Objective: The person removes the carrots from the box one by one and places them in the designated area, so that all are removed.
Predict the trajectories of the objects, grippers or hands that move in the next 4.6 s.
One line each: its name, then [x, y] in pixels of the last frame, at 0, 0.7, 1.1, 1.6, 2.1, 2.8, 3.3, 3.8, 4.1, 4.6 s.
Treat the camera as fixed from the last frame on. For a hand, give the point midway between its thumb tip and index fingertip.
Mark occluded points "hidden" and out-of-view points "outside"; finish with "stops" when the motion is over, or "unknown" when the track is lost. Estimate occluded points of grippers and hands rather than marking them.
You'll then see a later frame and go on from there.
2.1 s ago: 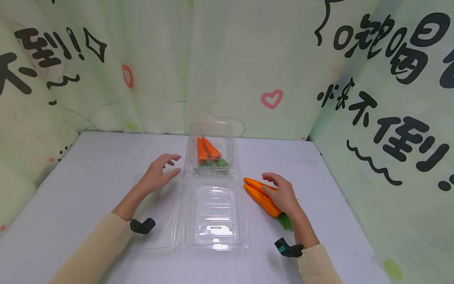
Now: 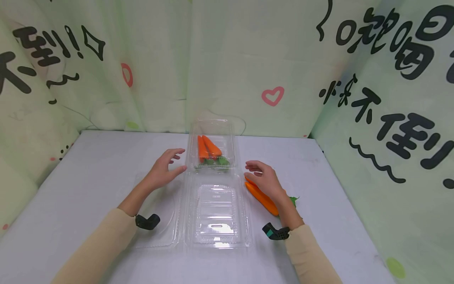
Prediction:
left hand: [193, 158] [195, 158] [196, 158] [198, 158] stops
right hand: [251, 168] [247, 165] [245, 164] [243, 163] [242, 162] [241, 162] [240, 163] stops

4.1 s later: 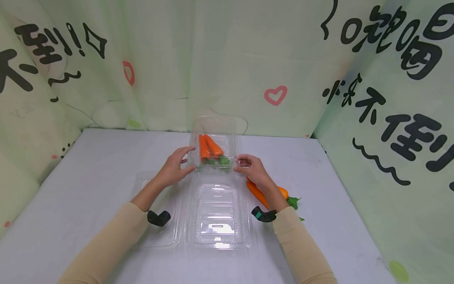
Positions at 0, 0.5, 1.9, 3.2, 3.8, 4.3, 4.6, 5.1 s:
clear hinged lid of plastic box: [215, 139] [215, 138] [213, 138] [211, 133] [205, 129] [198, 129] [193, 129] [187, 129]
left hand: [203, 157] [203, 158] [204, 157] [202, 155] [200, 151] [197, 149] [195, 148] [191, 145]

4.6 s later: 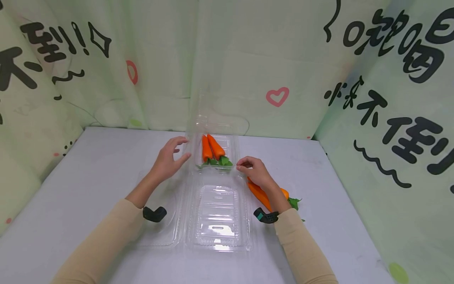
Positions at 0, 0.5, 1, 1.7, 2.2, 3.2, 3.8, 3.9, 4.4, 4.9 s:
clear hinged lid of plastic box: [195, 129] [189, 129] [182, 130] [174, 133] [171, 135] [168, 140] [167, 144] [167, 145] [167, 149] [168, 151]
left hand: [197, 147] [193, 145] [188, 142] [178, 140] [169, 142] [156, 146] [153, 149] [153, 150] [149, 157] [146, 164]

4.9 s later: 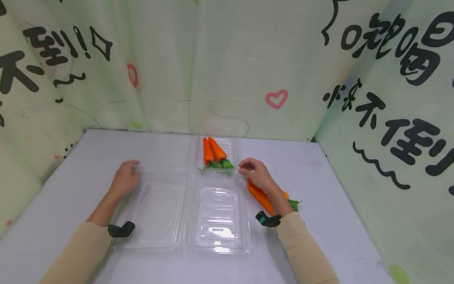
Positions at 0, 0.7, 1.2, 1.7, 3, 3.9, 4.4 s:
left hand: [146, 166] [149, 159] [161, 157] [171, 158] [192, 164] stops
right hand: [245, 167] [245, 167] [248, 162] [247, 160] [237, 155] [231, 152] [230, 151]

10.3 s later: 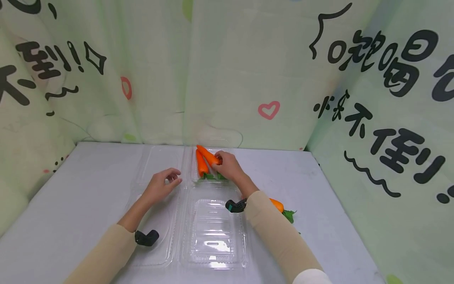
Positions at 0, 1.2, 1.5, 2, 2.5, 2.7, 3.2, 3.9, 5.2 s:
orange carrot with green leaves: [209, 156] [213, 152] [216, 151] [220, 153] [224, 154] [227, 155] [232, 158] [237, 161] [249, 169]
right hand: [220, 160] [224, 156] [227, 156] [232, 157] [238, 159] [240, 160] [246, 163] [250, 166] [261, 173]

